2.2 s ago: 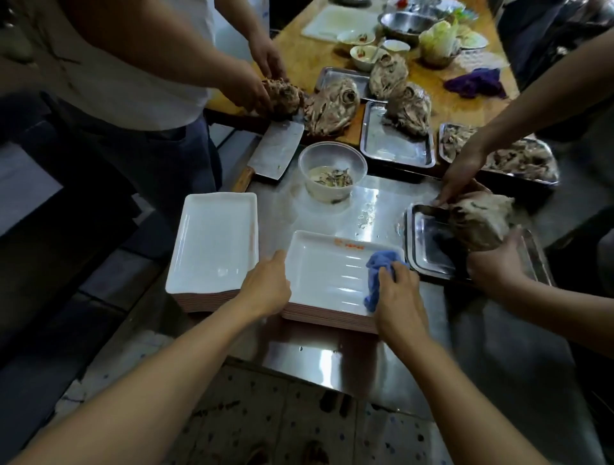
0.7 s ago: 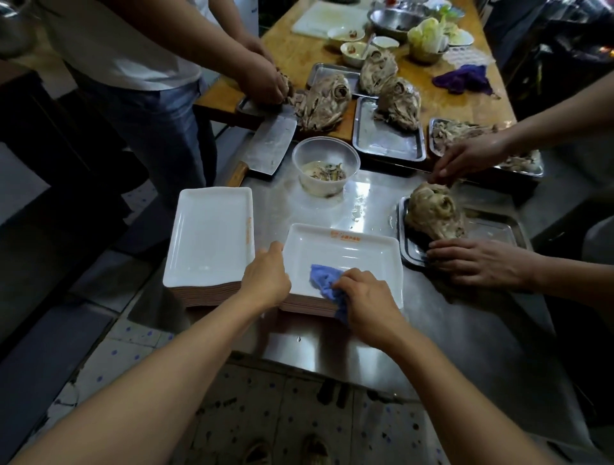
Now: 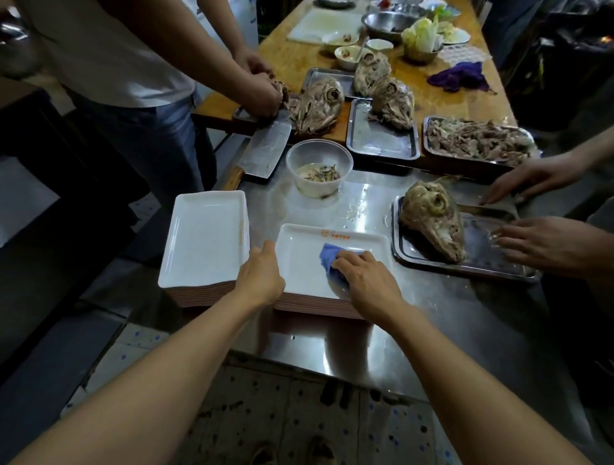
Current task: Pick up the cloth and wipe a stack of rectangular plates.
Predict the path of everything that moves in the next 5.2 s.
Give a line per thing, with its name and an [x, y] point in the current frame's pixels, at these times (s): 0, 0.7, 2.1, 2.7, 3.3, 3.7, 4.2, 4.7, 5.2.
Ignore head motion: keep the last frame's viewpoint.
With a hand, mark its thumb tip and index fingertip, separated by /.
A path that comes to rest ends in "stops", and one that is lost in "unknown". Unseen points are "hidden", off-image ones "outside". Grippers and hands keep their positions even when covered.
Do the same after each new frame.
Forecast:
blue cloth: [332, 259] [394, 283] [260, 191] [283, 169] [327, 227] [344, 237] [259, 165] [323, 194] [323, 213]
red and white rectangular plate: [332, 264] [331, 263] [250, 261] [245, 252] [271, 203] [266, 232] [280, 241] [250, 222] [264, 212]
left hand: [271, 271]/[271, 248] [331, 286]/[328, 254] [221, 234]/[230, 230] [202, 225]/[209, 223] [229, 200]/[238, 200] [242, 187]/[240, 154] [253, 220]/[254, 184] [208, 213]/[208, 189] [219, 201]/[223, 196]
right hand: [347, 276]/[335, 267] [407, 307]/[405, 288] [259, 194]/[256, 159] [283, 179]/[291, 136] [312, 232]/[330, 189] [333, 255]/[330, 211] [264, 187]/[251, 132] [318, 215]/[313, 170] [310, 254]/[310, 208]

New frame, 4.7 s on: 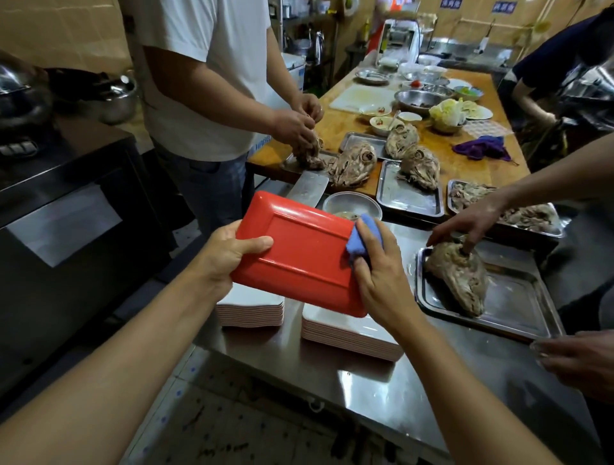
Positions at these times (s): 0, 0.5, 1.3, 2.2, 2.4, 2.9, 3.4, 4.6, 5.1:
blue cloth: [362, 238] [361, 253] [296, 248] [314, 276] [321, 280] [340, 284] [357, 285] [318, 300] [323, 280]
red and white rectangular plate: [302, 254] [313, 247] [262, 262] [247, 255] [255, 258] [252, 266] [254, 264] [248, 264] [248, 264]
red and white rectangular plate: [347, 322] [347, 322] [347, 322] [347, 322] [347, 322] [347, 322] [347, 322] [351, 289] [352, 284]
left hand: [272, 243]/[274, 225] [278, 235]/[282, 232] [225, 253]/[228, 238] [235, 257]/[239, 256] [243, 291]/[258, 276] [235, 311]/[252, 297] [272, 304]/[268, 280] [300, 311]/[305, 303] [301, 307]/[306, 300]
right hand: [357, 255]/[356, 218] [346, 286]/[350, 248] [291, 258]/[297, 222] [317, 267]/[319, 256] [327, 287]/[328, 261] [344, 292]/[346, 266] [366, 292]/[363, 272] [316, 314]/[317, 312] [328, 275]/[328, 267]

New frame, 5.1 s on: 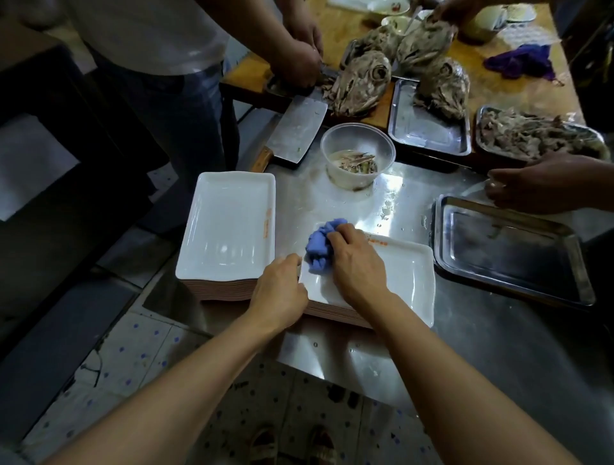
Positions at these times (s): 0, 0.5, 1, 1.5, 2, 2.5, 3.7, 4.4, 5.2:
blue cloth: [322, 244] [404, 274] [317, 280] [402, 308] [455, 308] [474, 302] [333, 191] [371, 263] [345, 234]
red and white rectangular plate: [369, 275] [374, 284] [378, 299] [391, 308] [411, 302] [462, 320] hidden hidden hidden
left hand: [295, 279]/[301, 270] [291, 281]/[299, 269] [305, 277]/[299, 269] [291, 280]/[300, 270] [369, 314]/[380, 277] [362, 297]/[386, 289] [240, 250]/[243, 231] [264, 211]/[266, 197] [275, 236]/[272, 186]
right hand: [329, 239]/[328, 228] [406, 283]/[407, 275] [314, 299]/[316, 281] [427, 340]/[416, 329] [475, 322]/[467, 307] [487, 317]/[479, 297] [330, 208]/[333, 153] [350, 292]/[381, 233] [345, 267]/[339, 197]

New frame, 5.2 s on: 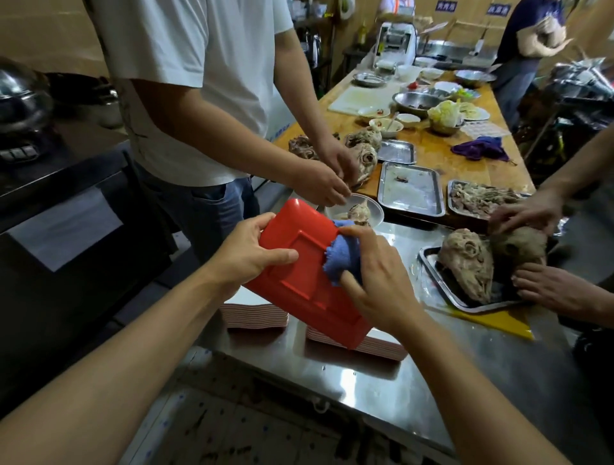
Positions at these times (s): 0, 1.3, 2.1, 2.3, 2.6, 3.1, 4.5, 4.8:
blue cloth: [342, 255] [280, 270] [334, 257] [344, 267] [349, 281] [357, 293] [328, 299] [326, 285]
red and white rectangular plate: [309, 273] [301, 284] [249, 244] [254, 252] [257, 265] stops
red and white rectangular plate: [382, 336] [382, 336] [382, 336] [382, 336] [382, 336] [382, 336] [355, 286] [356, 281]
left hand: [299, 256]/[297, 226] [268, 271]/[274, 256] [233, 257]/[237, 254] [245, 277]/[254, 268] [243, 309]/[259, 296] [270, 306]/[263, 285] [309, 319]/[319, 292] [311, 311]/[313, 297]
right hand: [342, 276]/[338, 233] [278, 282]/[277, 241] [337, 260]/[343, 245] [347, 273]/[350, 260] [352, 289]/[354, 274] [362, 298]/[358, 287] [326, 324]/[320, 313] [330, 300]/[325, 288]

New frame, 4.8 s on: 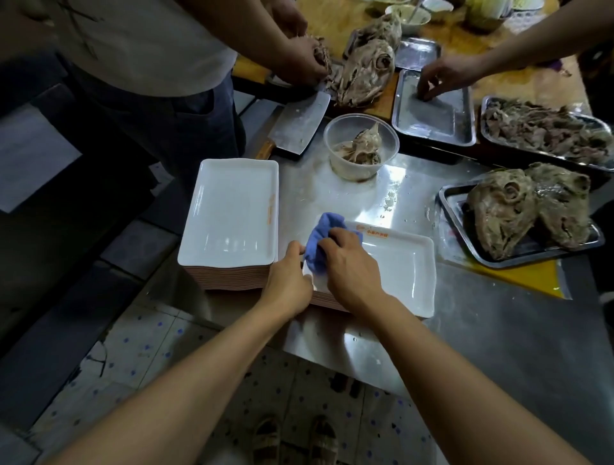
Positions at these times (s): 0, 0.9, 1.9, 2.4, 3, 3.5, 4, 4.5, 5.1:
blue cloth: [324, 240] [403, 277] [415, 308] [440, 303] [482, 252] [348, 189] [363, 188] [382, 250] [429, 250]
red and white rectangular plate: [374, 266] [369, 266] [376, 270] [374, 270] [416, 246] [305, 288] [291, 280] [333, 230] [349, 263]
left hand: [304, 272]/[307, 254] [298, 276]/[304, 253] [308, 274]/[308, 240] [353, 293]/[375, 270] [375, 247]/[392, 222] [286, 248]/[293, 223] [263, 237]/[266, 212] [284, 209]/[284, 190] [325, 207]/[329, 165]
right hand: [328, 259]/[322, 244] [409, 293]/[404, 291] [430, 320]/[424, 296] [452, 321]/[451, 287] [499, 281]/[497, 244] [350, 217]/[344, 146] [360, 193]/[373, 133] [359, 259]/[398, 214] [404, 281]/[421, 210]

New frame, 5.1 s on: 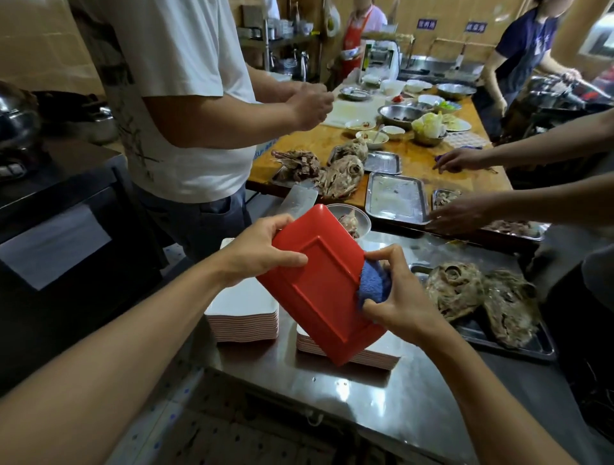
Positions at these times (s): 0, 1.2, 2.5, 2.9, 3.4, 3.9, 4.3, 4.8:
blue cloth: [373, 283] [378, 280] [307, 275] [319, 280] [339, 296] [346, 303] [376, 310] [373, 327]
red and white rectangular plate: [321, 284] [319, 271] [244, 290] [241, 264] [242, 273] stops
left hand: [309, 259]/[311, 235] [292, 258]/[288, 257] [203, 286]/[209, 271] [229, 274]/[234, 273] [234, 302]/[241, 299] [250, 316]/[246, 298] [307, 311]/[307, 287] [292, 328]/[305, 309]
right hand: [361, 304]/[366, 259] [375, 306]/[377, 263] [305, 272]/[299, 274] [317, 282]/[319, 270] [335, 291]/[333, 287] [345, 305]/[341, 293] [377, 314]/[374, 301] [387, 354]/[372, 338]

